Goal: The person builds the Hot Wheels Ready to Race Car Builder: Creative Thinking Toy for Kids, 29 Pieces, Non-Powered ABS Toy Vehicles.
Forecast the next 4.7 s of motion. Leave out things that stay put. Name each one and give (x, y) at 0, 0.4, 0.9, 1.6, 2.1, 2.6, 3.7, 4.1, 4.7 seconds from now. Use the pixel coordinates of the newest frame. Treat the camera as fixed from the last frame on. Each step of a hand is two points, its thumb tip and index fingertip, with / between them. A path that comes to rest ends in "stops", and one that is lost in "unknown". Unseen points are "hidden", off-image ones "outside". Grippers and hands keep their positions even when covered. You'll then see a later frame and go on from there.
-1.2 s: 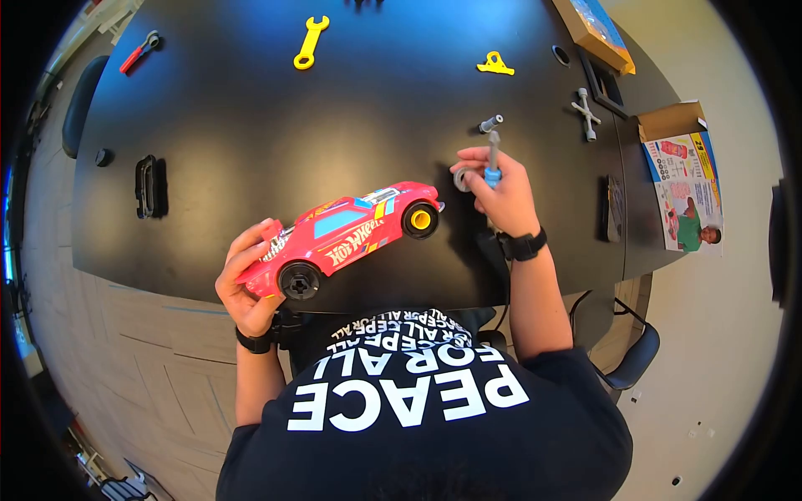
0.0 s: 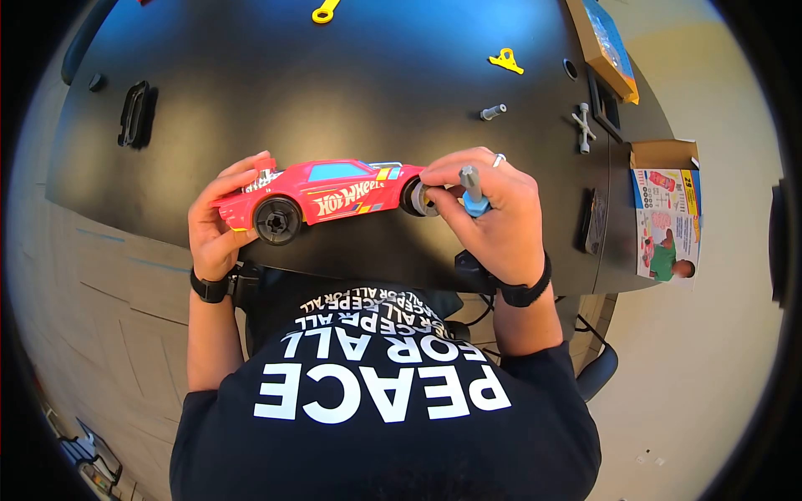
red Hot Wheels toy car: (326, 200) (326, 199) (325, 199) (335, 184) (326, 182) (320, 190) (298, 184) (300, 182) (299, 190)
blue-handled toy screwdriver: (474, 194) (459, 206) (469, 213) (461, 212) (458, 220) (486, 182) (445, 236) (490, 223) (485, 221)
gray wheel rim ring: (424, 200) (418, 197) (419, 196) (413, 202) (406, 218) (403, 226) (392, 208) (398, 207) (403, 222)
gray plastic screw: (493, 111) (493, 111) (493, 111) (493, 111) (493, 111) (493, 111) (408, 213) (401, 207) (406, 223)
left hand: (257, 230)/(253, 167) (256, 230)/(253, 166) (257, 231)/(254, 167) (307, 228)/(269, 154) (408, 226)/(398, 184) (407, 236)/(397, 190) (391, 215)/(390, 168) (399, 220)/(389, 162) (395, 238)/(410, 185)
right hand: (438, 190)/(435, 176) (432, 185)/(422, 180) (432, 204)/(431, 180) (404, 219)/(421, 182) (407, 233)/(414, 197) (458, 176)/(470, 149) (417, 234)/(412, 197) (467, 229)/(468, 176) (499, 239)/(509, 224)

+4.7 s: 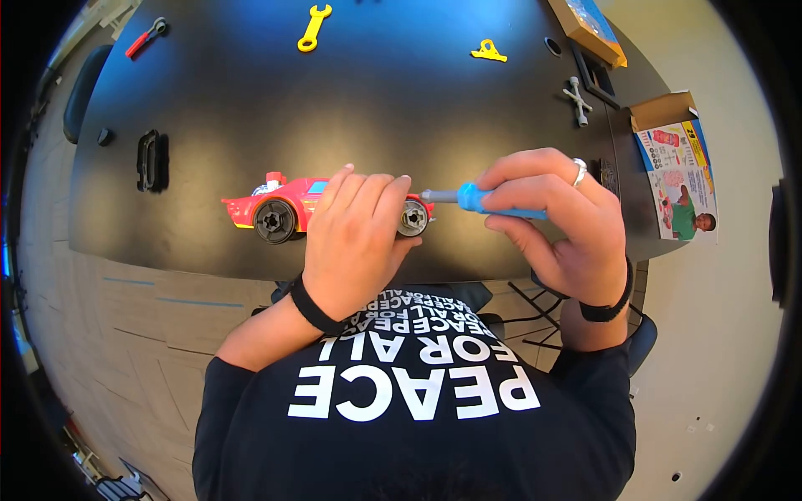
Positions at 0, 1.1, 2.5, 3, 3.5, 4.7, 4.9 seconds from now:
red Hot Wheels toy car: (313, 204) (307, 206) (316, 207) (337, 209) (326, 206) (402, 166) (400, 155)
blue-handled toy screwdriver: (479, 199) (450, 216) (473, 209) (484, 212) (431, 219) (504, 205) (495, 178)
gray wheel rim ring: (412, 218) hidden (416, 226) (399, 179) hidden hidden hidden
gray plastic screw: (414, 218) hidden (416, 224) (401, 175) hidden hidden hidden
left hand: (409, 235)/(412, 183) (413, 225)/(421, 203) (416, 249)/(422, 183) (332, 230)/(353, 171) (280, 208)/(268, 147) (332, 168)/(339, 147) (317, 161)/(336, 116)
right hand: (497, 214)/(499, 197) (425, 251)/(464, 199) (496, 224)/(483, 193) (459, 214)/(470, 194) (412, 229)/(415, 200) (488, 191)/(480, 177) (492, 183)/(487, 170)

